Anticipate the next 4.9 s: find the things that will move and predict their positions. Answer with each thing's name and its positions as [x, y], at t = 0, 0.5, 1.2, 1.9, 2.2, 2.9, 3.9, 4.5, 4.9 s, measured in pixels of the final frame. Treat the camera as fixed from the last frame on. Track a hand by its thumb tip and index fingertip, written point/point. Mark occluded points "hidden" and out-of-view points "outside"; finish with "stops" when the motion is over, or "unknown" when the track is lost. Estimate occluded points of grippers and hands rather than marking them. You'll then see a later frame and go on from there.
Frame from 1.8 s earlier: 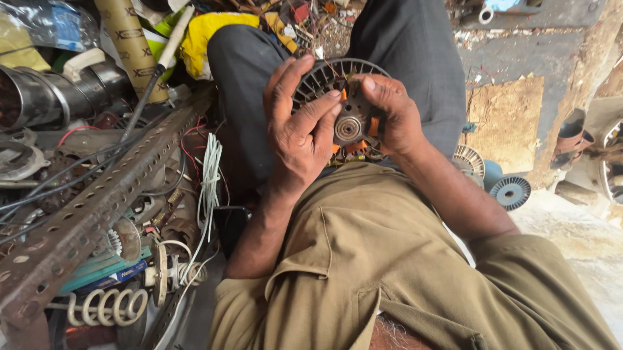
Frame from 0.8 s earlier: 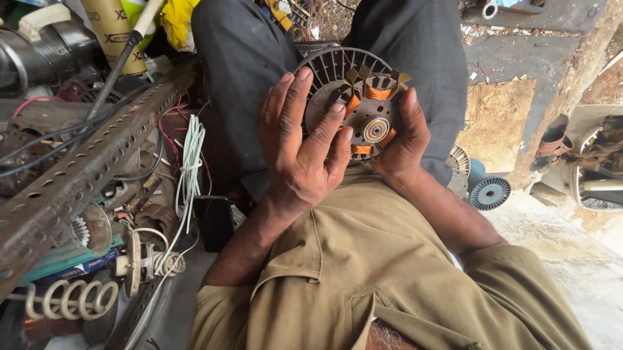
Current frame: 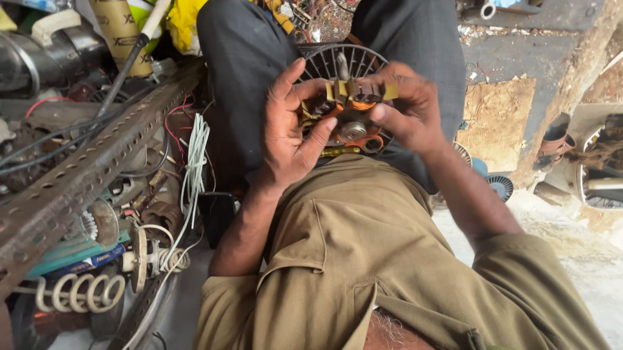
left hand: [332, 121]/[299, 69] [331, 118]/[324, 79] [360, 65]/[349, 58] [372, 59]/[357, 52] [354, 112]/[350, 102] [341, 126]/[336, 121] [372, 18]/[369, 15] [346, 125]/[343, 121] [377, 59]/[371, 49]
right hand: [371, 118]/[362, 89] [359, 116]/[362, 89] [400, 44]/[396, 40] [381, 45]/[379, 38] [372, 134]/[357, 121] [356, 71]/[351, 55] [424, 45]/[432, 39] [361, 92]/[357, 83] [393, 143]/[387, 137]

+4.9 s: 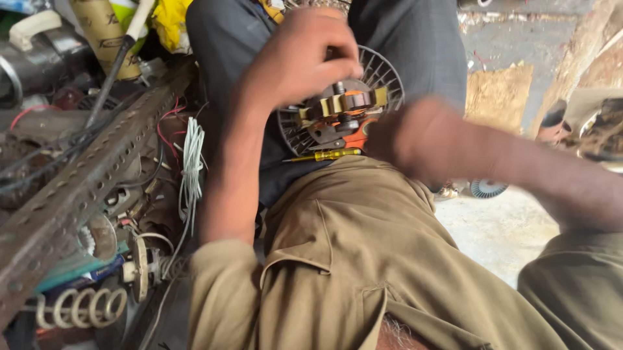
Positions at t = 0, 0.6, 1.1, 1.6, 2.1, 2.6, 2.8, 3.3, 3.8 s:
left hand: [376, 62]/[369, 52] [365, 75]/[360, 63] [389, 67]/[373, 51] [372, 71]/[353, 60] [330, 77]/[317, 76] [335, 115]/[323, 118] [369, 85]/[356, 71] [377, 67]/[359, 60] [344, 84]/[326, 84]
right hand: [395, 146]/[389, 141] [385, 136]/[372, 133] [396, 110]/[379, 100] [390, 69]/[383, 56] [372, 34]/[371, 30] [347, 55]/[351, 48] [391, 87]/[396, 82] [389, 35]/[387, 27] [364, 48]/[368, 42]

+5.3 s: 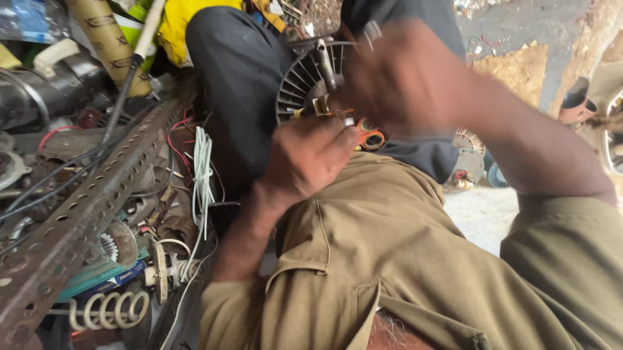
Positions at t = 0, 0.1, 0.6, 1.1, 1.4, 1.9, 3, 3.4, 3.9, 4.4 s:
left hand: [347, 135]/[347, 125] [330, 116]/[324, 120] [338, 135]/[334, 128] [346, 130]/[344, 120] [364, 61]/[345, 51] [339, 68]/[319, 69] [322, 84]/[312, 82] [332, 131]/[334, 128] [340, 81]/[339, 74] [353, 63]/[349, 58]
right hand: [355, 107]/[348, 99] [348, 61]/[341, 58] [354, 90]/[337, 84] [367, 130]/[352, 123] [385, 38]/[379, 31] [354, 56]/[356, 49] [354, 45]/[355, 37] [353, 104]/[360, 98] [384, 155]/[362, 143] [385, 145]/[365, 135]

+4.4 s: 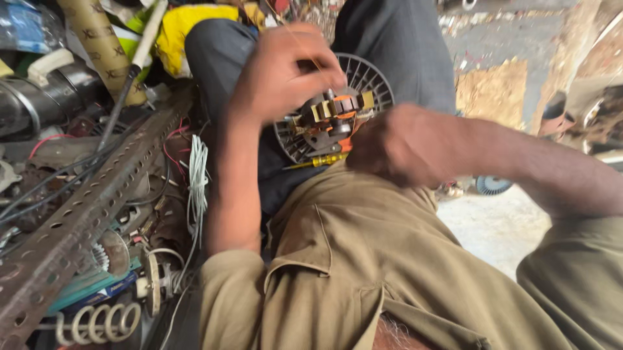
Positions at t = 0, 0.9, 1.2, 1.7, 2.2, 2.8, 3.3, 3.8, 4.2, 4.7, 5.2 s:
left hand: [359, 69]/[355, 64] [316, 87]/[305, 102] [360, 72]/[353, 70] [361, 74]/[351, 61] [361, 74]/[349, 61] [366, 74]/[359, 65] [358, 81]/[344, 76] [339, 131]/[335, 121] [335, 129]/[332, 123] [342, 141]/[335, 139] [352, 74]/[337, 69]
right hand: [385, 148]/[367, 138] [350, 50]/[347, 46] [391, 164]/[397, 155] [393, 130]/[376, 123] [383, 81]/[380, 70] [386, 116]/[369, 109] [366, 72]/[357, 65] [348, 83]/[341, 70] [371, 103]/[364, 85] [351, 46]/[345, 39] [382, 52]/[385, 46]

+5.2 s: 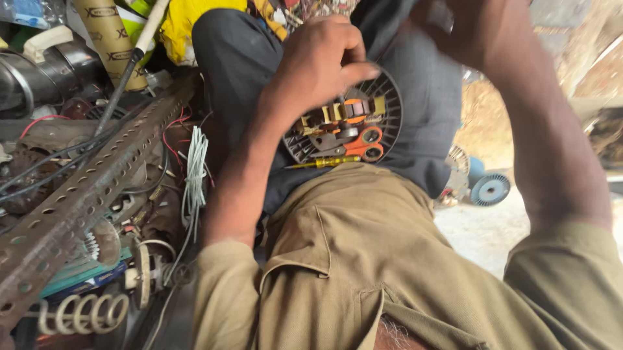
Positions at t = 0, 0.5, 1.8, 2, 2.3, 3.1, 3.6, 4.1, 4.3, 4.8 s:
left hand: [365, 74]/[350, 68] [344, 117]/[334, 118] [364, 84]/[352, 75] [355, 95]/[354, 86] [346, 103]/[333, 102] [368, 84]/[361, 77] [375, 76]/[364, 63] [365, 88]/[351, 79] [364, 76]/[361, 68] [377, 89]/[367, 75]
right hand: [397, 54]/[400, 49] [359, 75]/[354, 69] [388, 69]/[385, 60] [395, 150]/[383, 141] [368, 56]/[374, 51] [390, 141]/[388, 133] [392, 107]/[379, 95] [379, 64]/[385, 59] [381, 143]/[380, 137] [396, 139]/[384, 130]

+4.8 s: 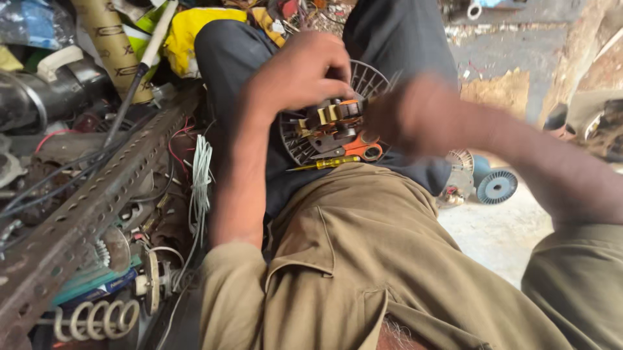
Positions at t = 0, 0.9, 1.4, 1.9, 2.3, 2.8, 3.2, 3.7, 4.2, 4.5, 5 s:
left hand: [371, 86]/[361, 74] [330, 111]/[320, 111] [335, 141]/[334, 135] [343, 131]/[343, 122] [367, 74]/[360, 65] [369, 91]/[355, 82] [320, 117]/[314, 116] [333, 134]/[328, 136] [344, 122]/[345, 118] [355, 85]/[340, 77] [338, 98]/[326, 98]
right hand: [394, 135]/[382, 127] [362, 80]/[354, 73] [358, 98]/[353, 89] [363, 124]/[365, 117] [388, 134]/[379, 128] [383, 95]/[373, 91] [350, 83]/[343, 76] [352, 102]/[348, 94] [373, 137]/[363, 125] [376, 75]/[369, 65] [361, 65]/[355, 59]

